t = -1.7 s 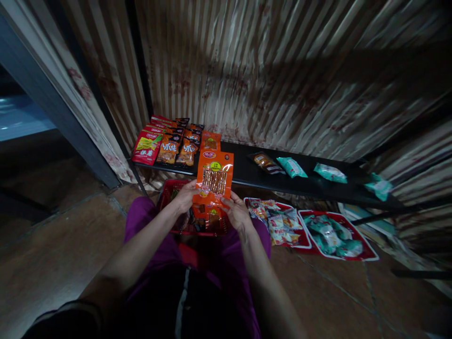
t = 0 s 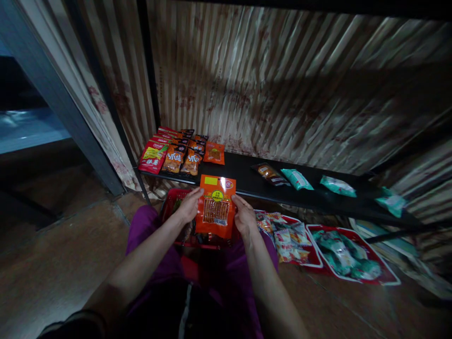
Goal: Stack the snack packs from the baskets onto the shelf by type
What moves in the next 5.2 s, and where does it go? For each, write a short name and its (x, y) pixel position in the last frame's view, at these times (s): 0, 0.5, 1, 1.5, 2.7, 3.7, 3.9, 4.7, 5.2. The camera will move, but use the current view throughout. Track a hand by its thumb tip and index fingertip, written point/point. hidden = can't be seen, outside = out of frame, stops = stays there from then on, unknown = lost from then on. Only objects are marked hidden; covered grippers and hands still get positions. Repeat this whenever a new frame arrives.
orange snack-stick pack: (215, 206) (219, 204) (216, 197) (216, 193) (218, 191) (216, 198) (217, 195) (223, 167) (219, 156)
left hand: (206, 191)/(206, 189) (209, 196)/(210, 194) (207, 206)/(208, 200) (205, 200)/(206, 196) (218, 222)/(225, 211) unknown
right hand: (231, 197)/(234, 196) (234, 194)/(237, 194) (235, 194)/(234, 193) (223, 219)/(223, 214) (220, 203)/(217, 201) (224, 213)/(224, 206) (225, 212)/(225, 205) (227, 172)/(228, 170) (224, 160)/(224, 158)

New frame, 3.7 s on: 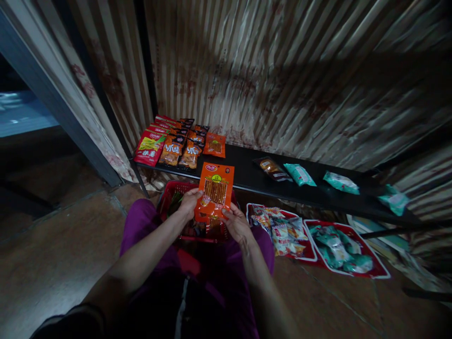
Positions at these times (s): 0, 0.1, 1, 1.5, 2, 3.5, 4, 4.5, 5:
orange snack-stick pack: (215, 192) (216, 189) (223, 154) (219, 143) (217, 144) stops
orange snack-stick pack: hidden hidden (216, 217) (216, 217) (216, 217) (213, 211) stops
right hand: (223, 210)/(223, 202) (224, 209)/(224, 201) (228, 166)/(229, 164) (225, 153)/(225, 150) (224, 154)/(226, 150) (219, 221)/(220, 221) unknown

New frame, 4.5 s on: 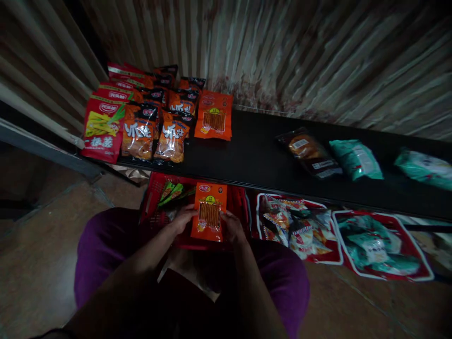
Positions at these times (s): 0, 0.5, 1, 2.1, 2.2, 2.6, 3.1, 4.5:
orange snack-stick pack: (209, 212) (205, 244) (205, 272) (216, 253) (216, 253) (201, 234) (204, 252) (202, 274)
left hand: (202, 213)/(201, 208) (194, 230)/(197, 221) (177, 253)/(185, 238) (188, 284)/(190, 268) (187, 276)/(190, 260) (176, 236)/(178, 221) (180, 252)/(182, 231) (179, 233)/(182, 222)

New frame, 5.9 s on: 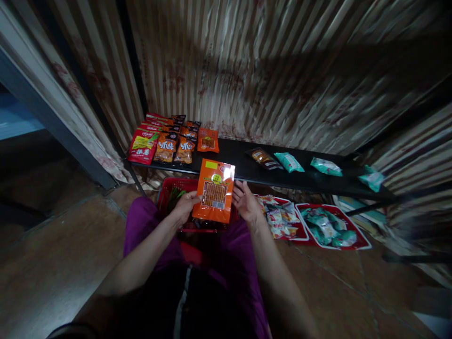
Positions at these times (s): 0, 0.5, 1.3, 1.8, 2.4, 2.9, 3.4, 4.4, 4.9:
orange snack-stick pack: (214, 191) (216, 184) (217, 190) (216, 192) (216, 187) (217, 186) (208, 189) (220, 162) (213, 143)
left hand: (206, 198)/(207, 196) (209, 199)/(210, 189) (207, 209)/(211, 195) (209, 189)/(209, 190) (207, 187)/(207, 187) (213, 191)/(207, 180) (200, 184)/(203, 187) (211, 161)/(213, 159) (208, 147)/(209, 141)
right hand: (239, 184)/(235, 185) (224, 207)/(231, 206) (229, 198)/(231, 196) (229, 196)/(229, 193) (229, 195)/(231, 192) (225, 193)/(224, 189) (227, 194)/(228, 186) (225, 165)/(226, 164) (220, 143)/(221, 142)

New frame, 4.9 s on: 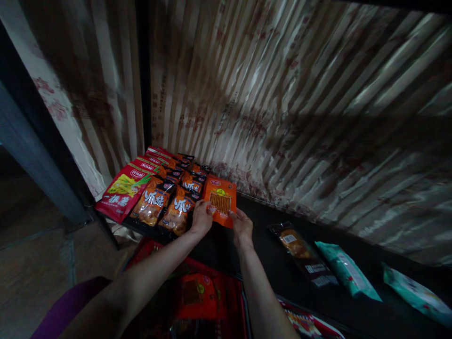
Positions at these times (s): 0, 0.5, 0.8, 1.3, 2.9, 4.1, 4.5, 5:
orange snack-stick pack: (197, 296) (197, 296) (197, 296) (197, 296) (194, 290) (189, 297) (185, 300) (186, 304)
left hand: (211, 212)/(214, 203) (210, 213)/(215, 207) (209, 213)/(214, 206) (205, 215)/(212, 207) (186, 296)/(193, 289) (176, 296)/(176, 288) (168, 307)/(167, 305) unknown
right hand: (229, 210)/(231, 207) (225, 210)/(226, 208) (225, 210)/(229, 205) (225, 214)/(224, 207) (200, 295)/(199, 289) unknown

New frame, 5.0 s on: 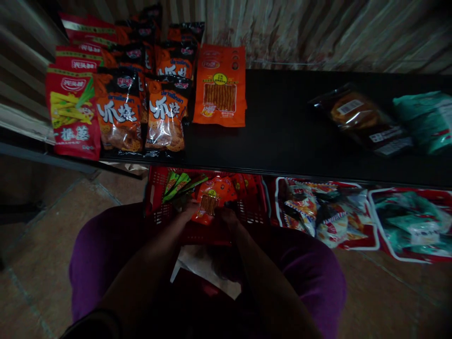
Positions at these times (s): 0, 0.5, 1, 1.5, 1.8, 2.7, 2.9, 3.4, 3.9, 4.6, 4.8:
orange snack-stick pack: (214, 200) (216, 206) (210, 229) (209, 251) (211, 260) (210, 257) (209, 256) (203, 251) (206, 254) (211, 264) (214, 268)

